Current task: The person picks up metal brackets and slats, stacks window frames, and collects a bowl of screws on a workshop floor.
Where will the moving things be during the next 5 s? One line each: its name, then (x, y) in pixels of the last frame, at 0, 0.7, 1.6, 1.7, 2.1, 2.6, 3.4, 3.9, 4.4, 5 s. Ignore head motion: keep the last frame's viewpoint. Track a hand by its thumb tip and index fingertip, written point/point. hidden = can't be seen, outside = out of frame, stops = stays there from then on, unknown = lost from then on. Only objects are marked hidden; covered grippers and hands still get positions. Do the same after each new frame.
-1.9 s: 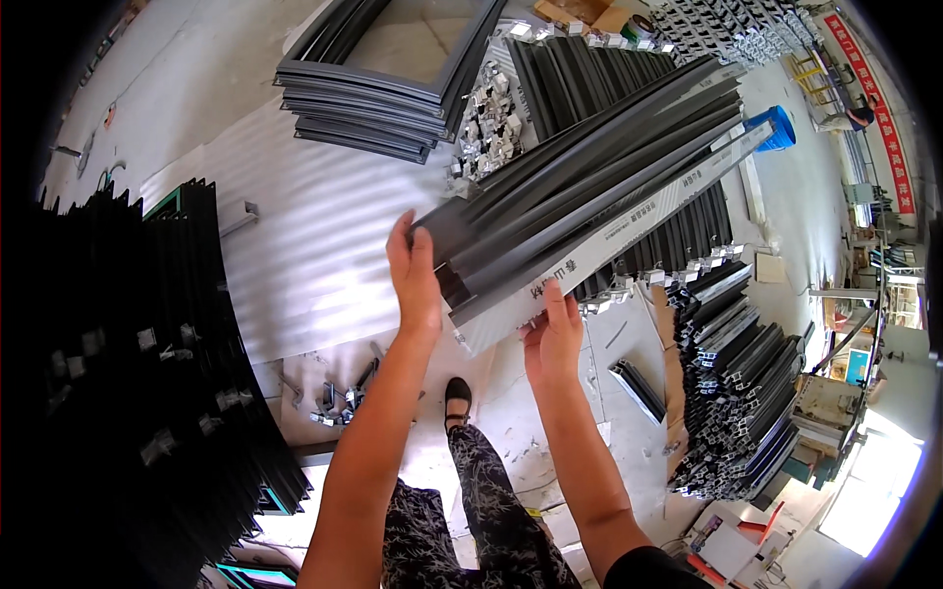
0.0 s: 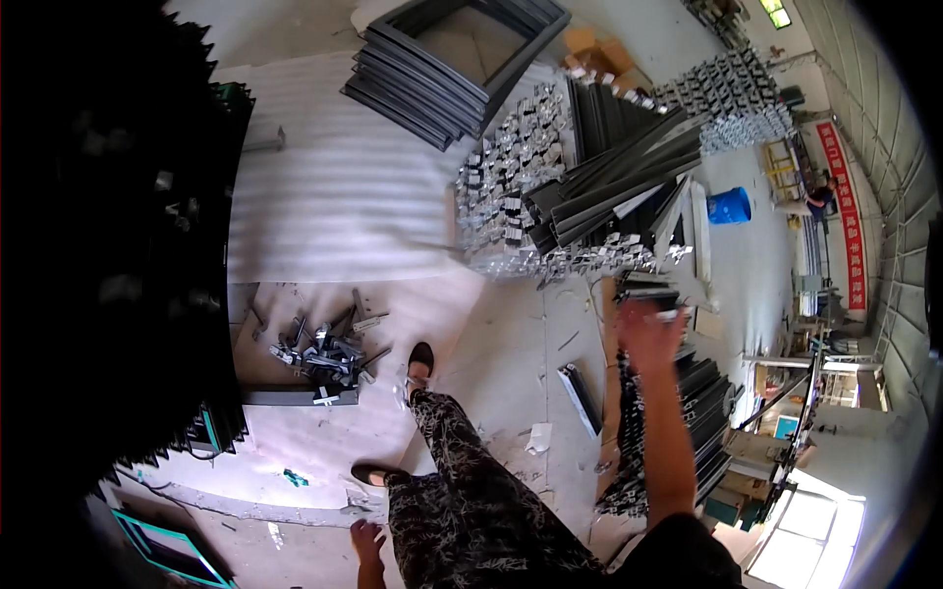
pair of long dark slats with white printed film: (660, 309) (729, 260) (716, 364) (696, 367) (673, 297) (679, 280) (632, 222) (628, 215) (656, 197) (656, 197)
left hand: (366, 526)/(362, 522) (335, 517)/(336, 512) (349, 475)/(347, 462) (407, 457)/(401, 434) (556, 403)/(524, 382) (602, 415)/(565, 400) (358, 535)/(352, 541) (388, 533)/(401, 537) (376, 535)/(377, 532) (370, 578)/(373, 572)
right hand: (665, 305)/(639, 310) (736, 267)/(730, 268) (584, 424)/(579, 403) (556, 432)/(551, 414) (524, 437)/(513, 420) (635, 292)/(617, 296) (627, 203)/(628, 220) (625, 203)/(634, 220) (533, 227)/(543, 209) (263, 508)/(259, 497)

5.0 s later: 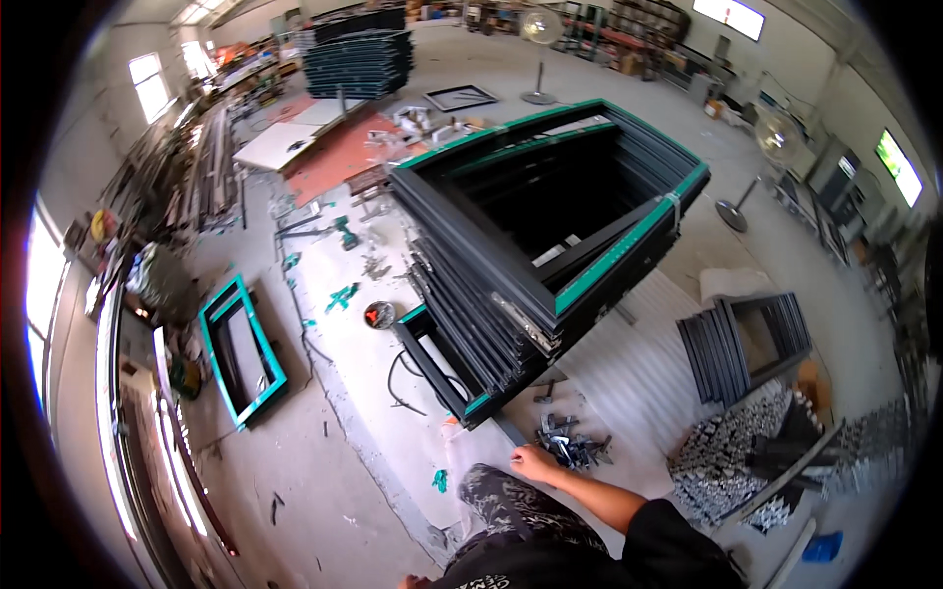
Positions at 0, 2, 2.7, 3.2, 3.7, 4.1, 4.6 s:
left hand: (413, 569)/(417, 569) (265, 335)/(268, 339) (294, 255)/(297, 259) (309, 246)/(312, 251) (310, 260)/(312, 264) (304, 261)/(305, 266) (308, 231)/(310, 234)
right hand: (512, 463)/(514, 457) (392, 356)/(392, 360) (362, 363)/(363, 368) (333, 341)/(332, 345) (368, 371)/(368, 372) (369, 399)/(372, 401) (380, 304)/(380, 307)

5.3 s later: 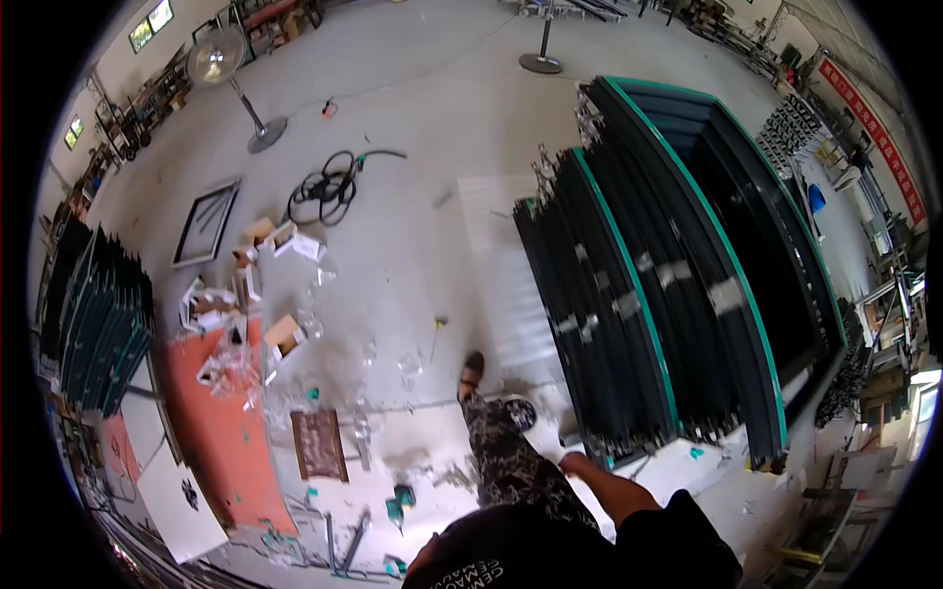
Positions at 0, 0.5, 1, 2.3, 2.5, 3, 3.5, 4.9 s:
left hand: (436, 540)/(438, 541) (437, 303)/(437, 310) (629, 169)/(642, 168) (656, 133)/(644, 136) (655, 137)/(640, 139) (655, 134)/(634, 137) (644, 121)/(621, 121) (706, 121)/(705, 118)
right hand: (555, 466)/(558, 466) (529, 311)/(526, 313) (507, 435)/(502, 434) (583, 374)/(588, 376) (690, 367)/(697, 370) (767, 381)/(762, 400) (742, 388)/(733, 405) (640, 229)/(647, 248)

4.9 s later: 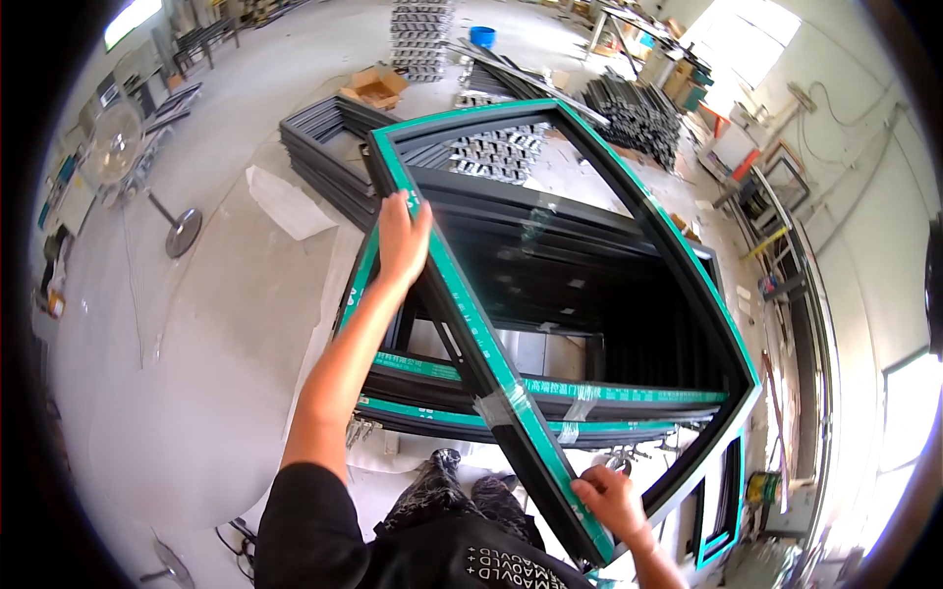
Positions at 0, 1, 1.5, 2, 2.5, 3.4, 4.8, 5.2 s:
large black window frame with green tape: (575, 302) (662, 412) (631, 392) (569, 370) (574, 306) (580, 358) (610, 308) (568, 299)
left hand: (428, 213)/(415, 200) (532, 486)/(527, 490) (461, 526)/(482, 521) (353, 414)/(369, 420) (347, 449)/(387, 437) (388, 414)/(411, 413) (329, 404)/(353, 397) (343, 412)/(367, 409)
right hand: (576, 487)/(591, 482) (656, 488)/(661, 504) (691, 480)/(699, 490) (600, 488)/(614, 493) (656, 373)/(664, 368) (658, 368)/(672, 382) (590, 393)/(607, 401) (625, 390)/(635, 404)

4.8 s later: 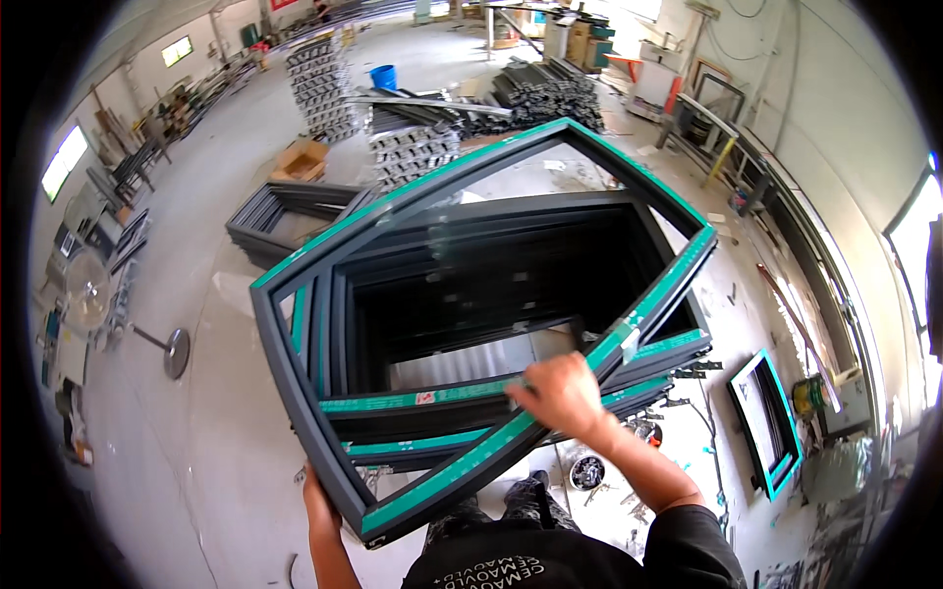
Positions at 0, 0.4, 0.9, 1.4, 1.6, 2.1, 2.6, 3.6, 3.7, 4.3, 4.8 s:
large black window frame with green tape: (471, 302) (444, 307) (422, 311) (511, 301) (567, 310) outside stops
left hand: (306, 460)/(328, 450) (322, 465)/(344, 457) (292, 427)/(323, 430) (278, 415)/(300, 414) (258, 424)/(259, 421) (472, 488)/(474, 459) outside/(548, 586) outside outside outside outside
right hand: (520, 387)/(542, 390) (561, 372)/(577, 383) (539, 376)/(554, 388) (533, 390)/(550, 408) (533, 391)/(549, 411) (514, 494)/(527, 486) outside outside outside outside outside

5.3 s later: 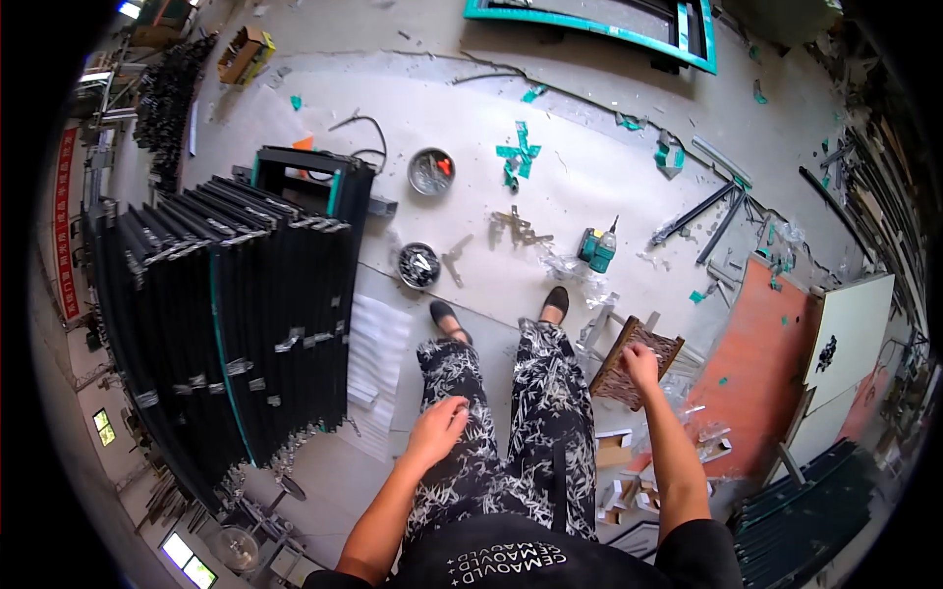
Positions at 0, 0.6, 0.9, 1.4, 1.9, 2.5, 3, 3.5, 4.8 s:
small clear plastic wrapper: hidden hidden hidden hidden (514, 410) (577, 458) hidden hidden hidden
clear plastic parts bag: hidden hidden hidden hidden (667, 393) (667, 393) (667, 393) (634, 390) (646, 419)
left hand: (466, 417)/(463, 404) (424, 326)/(428, 329) (415, 309)/(418, 312) (446, 330)/(451, 333) (511, 406)/(512, 404) (550, 396)/(548, 393) (660, 343)/(652, 326) (650, 338)/(651, 326) (653, 344)/(656, 332)
right hand: (624, 350)/(623, 355) (610, 309)/(613, 308) (528, 377)/(531, 367) (509, 384)/(512, 382) (519, 402)/(523, 401) (583, 460)/(587, 455) (649, 427)/(669, 414) (636, 404)/(636, 404) (639, 427)/(647, 427)

